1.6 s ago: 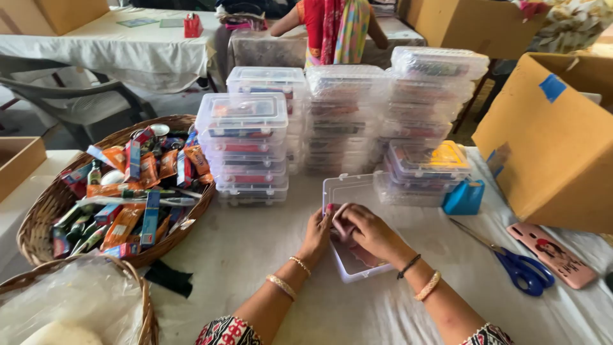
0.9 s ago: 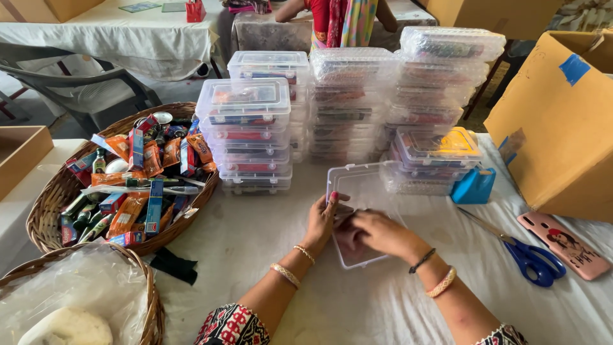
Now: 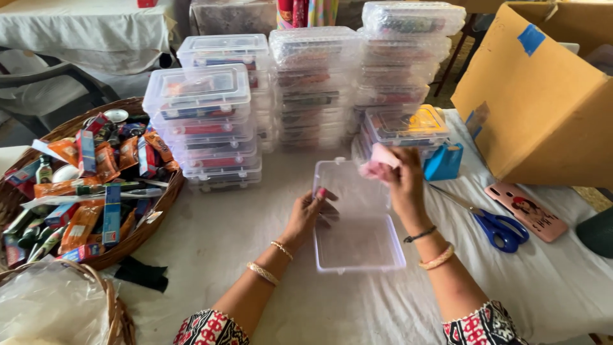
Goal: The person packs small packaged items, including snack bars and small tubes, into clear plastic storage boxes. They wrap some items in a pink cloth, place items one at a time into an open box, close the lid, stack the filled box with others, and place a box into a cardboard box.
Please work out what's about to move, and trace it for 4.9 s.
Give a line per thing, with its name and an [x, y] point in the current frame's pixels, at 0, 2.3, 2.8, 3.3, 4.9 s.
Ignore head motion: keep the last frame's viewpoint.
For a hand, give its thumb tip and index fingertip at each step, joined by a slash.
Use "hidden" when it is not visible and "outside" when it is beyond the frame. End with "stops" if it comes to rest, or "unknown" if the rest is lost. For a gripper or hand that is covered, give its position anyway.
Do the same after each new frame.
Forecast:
clear plastic box with hinged lid: [357, 218] [415, 195] stops
pink cloth: [379, 163] hidden [460, 186] [461, 193] hidden
left hand: [323, 191]/[334, 200] [266, 153]/[255, 144] [88, 190]/[81, 176] [93, 180]/[98, 171] [138, 130]/[124, 121]

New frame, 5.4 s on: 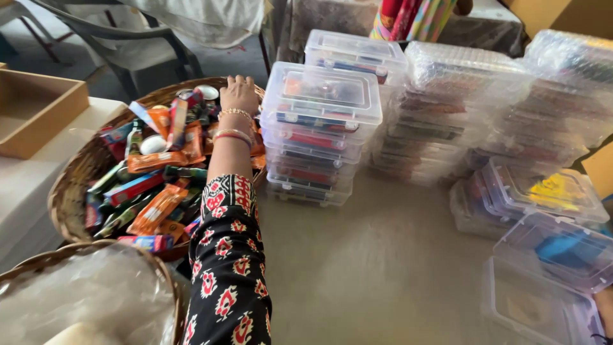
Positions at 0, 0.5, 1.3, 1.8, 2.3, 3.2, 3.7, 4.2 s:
pink cloth: hidden hidden hidden hidden hidden [562, 268] [561, 268] [611, 254]
small round gold container: hidden hidden hidden hidden hidden hidden [359, 229] [374, 260]
left hand: [254, 92]/[249, 80] [262, 97]/[261, 88] [249, 118]/[238, 111] [191, 133]/[190, 126] [249, 114]/[244, 108] [209, 125]/[195, 122] [401, 225]/[373, 223] [387, 277]/[382, 248]

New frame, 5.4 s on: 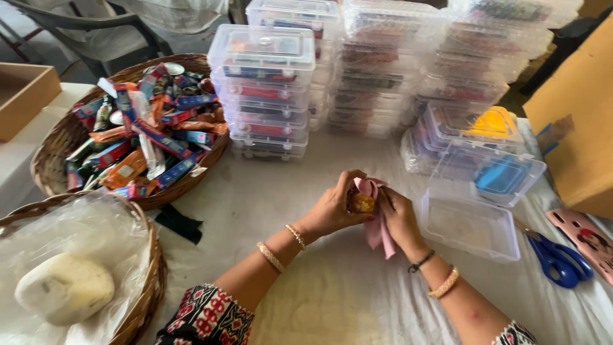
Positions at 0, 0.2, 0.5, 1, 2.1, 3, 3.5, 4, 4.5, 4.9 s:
pink cloth: [376, 216] [392, 198] [369, 195] [366, 195] [359, 207] [366, 201] [365, 205] [364, 205] [367, 203] [383, 194]
small round gold container: [361, 202] [347, 192] [329, 200] stops
orange soap packet: hidden hidden hidden hidden hidden hidden hidden hidden [187, 128] [295, 192]
left hand: [372, 218]/[364, 174] [356, 205]/[349, 179] [333, 187]/[328, 175] [185, 110]/[178, 99] [362, 209]/[361, 198] [277, 171]/[275, 169] [202, 120]/[198, 107] [199, 120]/[188, 115] [196, 126]/[183, 114] [308, 194]/[299, 186]
right hand: [382, 194]/[375, 190] [395, 189]/[394, 179] [383, 204]/[380, 190] [378, 207]/[377, 191] [363, 210]/[356, 205] [371, 204]/[375, 204] [371, 211]/[374, 205] [370, 211]/[377, 211] [375, 204]/[376, 208] [392, 189]/[382, 170]

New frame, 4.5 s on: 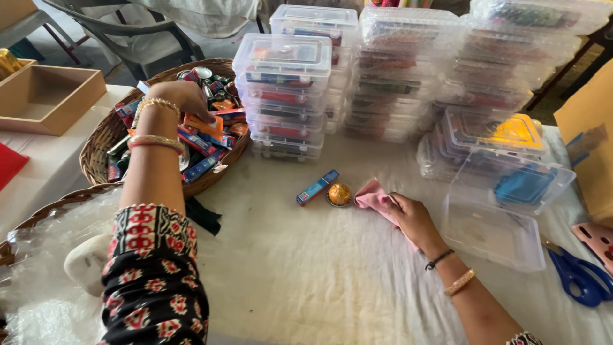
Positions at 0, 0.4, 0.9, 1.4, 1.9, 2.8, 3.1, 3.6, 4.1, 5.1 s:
pink cloth: [375, 200] [390, 192] [375, 213] [375, 214] [373, 212] [378, 210] [379, 203] [394, 221] [401, 224] [427, 217]
orange soap packet: [204, 125] [302, 186] [350, 210] [315, 227] [315, 227] [315, 227] [315, 227] [315, 227] [315, 227] [338, 213]
small dark green bottle: hidden hidden hidden hidden hidden hidden hidden [384, 218] [383, 197] [360, 207]
left hand: [213, 123]/[201, 112] [315, 188]/[307, 181] [340, 210]/[343, 204] [268, 129]/[264, 132] [201, 120]/[197, 120] [197, 122]/[190, 120] [180, 88]/[169, 87] [363, 193]/[358, 180] [363, 182]/[362, 179] [335, 218]/[328, 189]
right hand: [383, 201]/[385, 206] [398, 186]/[390, 167] [370, 215]/[366, 204] [372, 217]/[370, 209] [369, 214]/[370, 208] [374, 213]/[376, 212] [380, 202]/[383, 201] [380, 201]/[382, 180] [378, 207]/[384, 195] [364, 220]/[365, 198]

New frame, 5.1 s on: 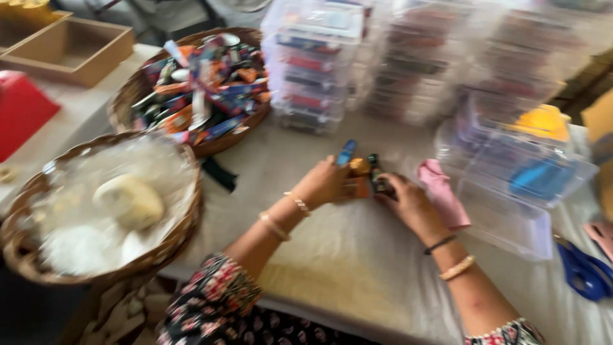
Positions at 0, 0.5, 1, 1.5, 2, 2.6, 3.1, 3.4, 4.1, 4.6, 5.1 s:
smooth white stone: [127, 202] [127, 202] [141, 199] [122, 197] [87, 178] [74, 176] [63, 178] [96, 186] [117, 209] stops
small clear plastic bag: hidden hidden hidden hidden hidden [170, 161] [143, 143] [175, 104] [343, 181] [353, 146] [327, 168]
left hand: [349, 193]/[345, 164] [246, 186]/[230, 176] [169, 219]/[149, 173] [158, 210]/[119, 168] [137, 188]/[64, 148] [124, 179]/[34, 148] [119, 174]/[20, 149] [143, 188]/[65, 150] [240, 176]/[229, 151] [322, 131]/[321, 131] [311, 134]/[311, 143]
right hand: [377, 196]/[381, 175] [387, 183]/[390, 171] [350, 182]/[347, 175] [178, 171]/[175, 152] [166, 165]/[167, 161] [168, 197]/[168, 161] [187, 159]/[181, 155] [213, 128]/[202, 124] [348, 166]/[348, 167] [383, 150]/[379, 147] [350, 186]/[351, 169]

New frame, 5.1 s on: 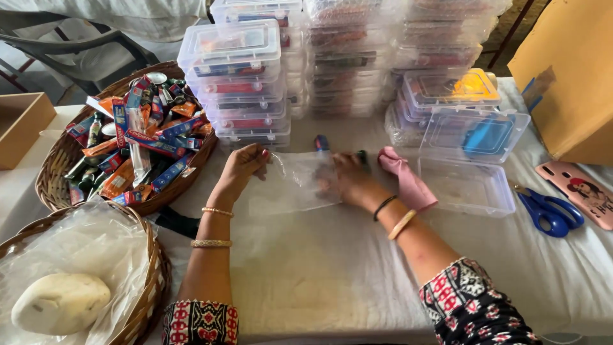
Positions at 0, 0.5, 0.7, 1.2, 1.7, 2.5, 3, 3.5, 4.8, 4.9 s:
small blue and red toothpaste box: [322, 149] [322, 149] [322, 149] [341, 148] [358, 166] [297, 195] [289, 191] [287, 198] [285, 206] [285, 206]
small dark green bottle: [363, 158] [363, 158] [363, 158] [363, 158] [363, 158] [363, 158] [363, 158] [363, 158] [385, 172] [386, 172]
left hand: [265, 152]/[269, 160] [273, 163]/[276, 168] [273, 165]/[277, 170] [274, 168]/[278, 172] [274, 165]/[279, 171] [273, 163]/[276, 162] stops
right hand: [321, 191]/[317, 174] [353, 151]/[353, 147] [343, 161]/[352, 150] [358, 144]/[362, 143] [377, 150]/[373, 154] [320, 188]/[314, 185] [314, 189]/[306, 179] [309, 199]/[305, 188] [379, 157]/[382, 147] [378, 157]/[381, 146]

